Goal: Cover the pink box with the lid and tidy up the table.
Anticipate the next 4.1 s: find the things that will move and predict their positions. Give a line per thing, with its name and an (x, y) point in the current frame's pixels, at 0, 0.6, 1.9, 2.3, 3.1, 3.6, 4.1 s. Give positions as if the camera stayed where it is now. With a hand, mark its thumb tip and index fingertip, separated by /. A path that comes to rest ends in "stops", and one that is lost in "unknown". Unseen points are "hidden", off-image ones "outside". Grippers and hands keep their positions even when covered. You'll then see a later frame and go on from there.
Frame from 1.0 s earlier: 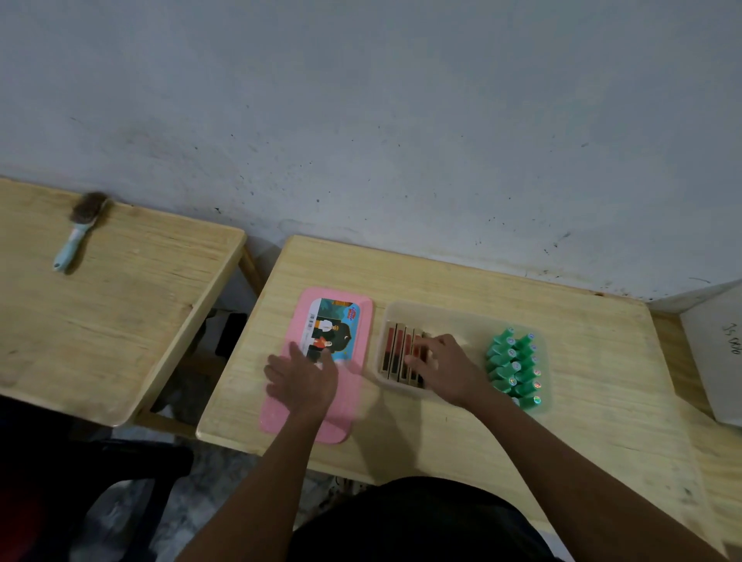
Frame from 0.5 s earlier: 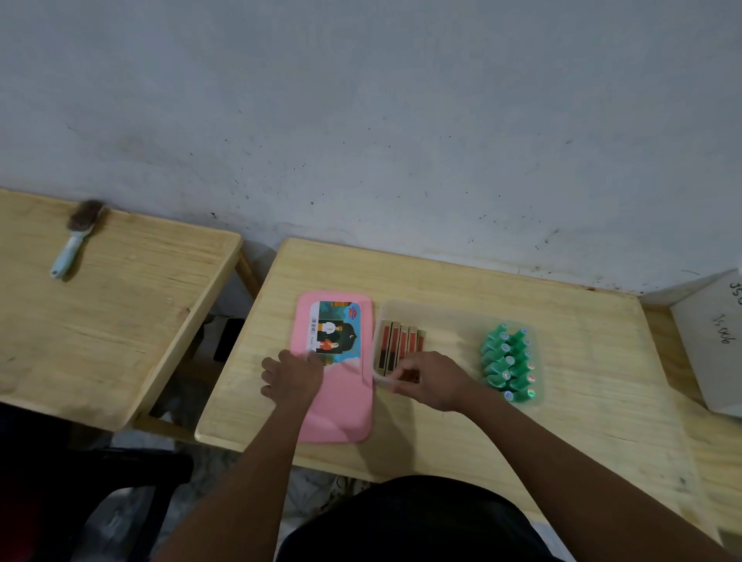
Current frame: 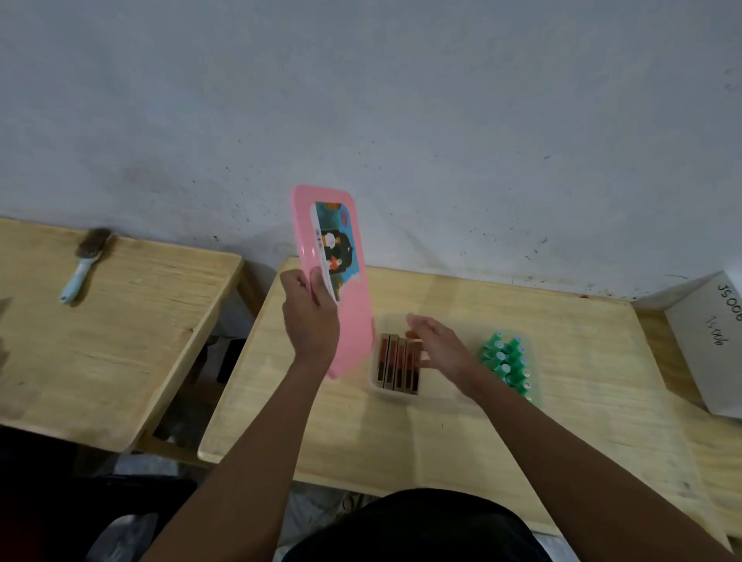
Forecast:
pink lid with picture sticker: (335, 278) (376, 267) (454, 361) (454, 362) (453, 362) (455, 330) (462, 290)
clear plastic box: (454, 365) (454, 365) (454, 365) (454, 365) (457, 368) (461, 332) (467, 288)
left hand: (316, 269)/(310, 282) (352, 273)/(345, 278) (399, 343)/(386, 321) (416, 349)/(405, 319) (389, 338)/(372, 330) (389, 311)/(392, 331) (403, 273)/(403, 289)
right hand: (408, 317)/(402, 322) (445, 303)/(437, 298) (523, 343)/(527, 324) (495, 337)/(497, 321) (515, 355)/(526, 344) (518, 326)/(514, 320) (518, 289)/(515, 286)

